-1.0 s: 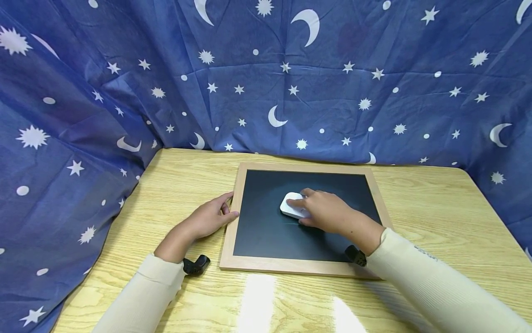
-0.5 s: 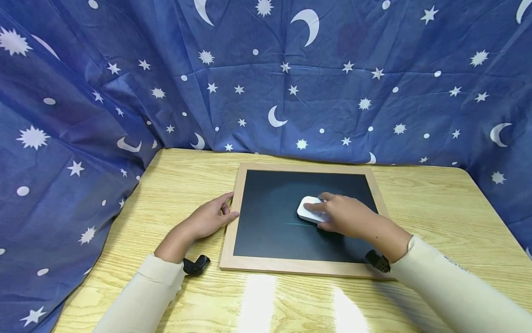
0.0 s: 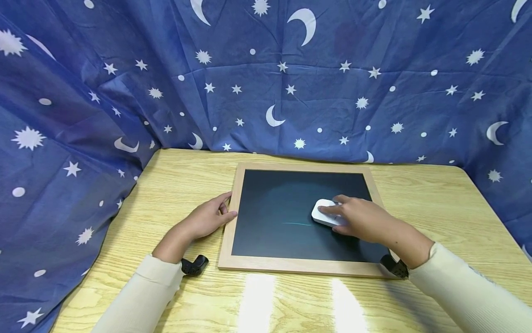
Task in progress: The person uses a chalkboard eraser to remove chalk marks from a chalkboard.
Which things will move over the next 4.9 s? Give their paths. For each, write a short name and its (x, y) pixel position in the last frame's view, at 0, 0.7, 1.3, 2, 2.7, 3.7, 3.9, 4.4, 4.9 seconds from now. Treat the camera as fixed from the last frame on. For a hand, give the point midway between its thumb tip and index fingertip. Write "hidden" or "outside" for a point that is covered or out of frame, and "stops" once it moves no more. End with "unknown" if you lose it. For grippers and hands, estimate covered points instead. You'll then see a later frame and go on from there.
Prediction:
white chalkboard eraser: (329, 214) (292, 204) (293, 205) (329, 215) (329, 216) (304, 215) (316, 216) (335, 220) (318, 218)
right hand: (325, 220) (288, 211) (288, 211) (325, 221) (325, 223) (301, 222) (313, 223) (331, 227) (315, 225)

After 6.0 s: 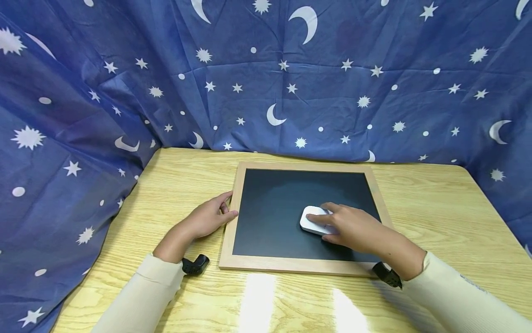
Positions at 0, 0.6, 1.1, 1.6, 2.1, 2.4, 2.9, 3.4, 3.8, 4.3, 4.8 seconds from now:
white chalkboard eraser: (317, 221) (335, 225) (321, 221) (296, 215) (317, 222) (339, 227) (336, 225) (307, 217) (299, 215) (319, 223) (353, 228)
right hand: (315, 228) (330, 232) (317, 227) (293, 222) (314, 228) (334, 233) (332, 232) (304, 224) (295, 223) (316, 231) (348, 234)

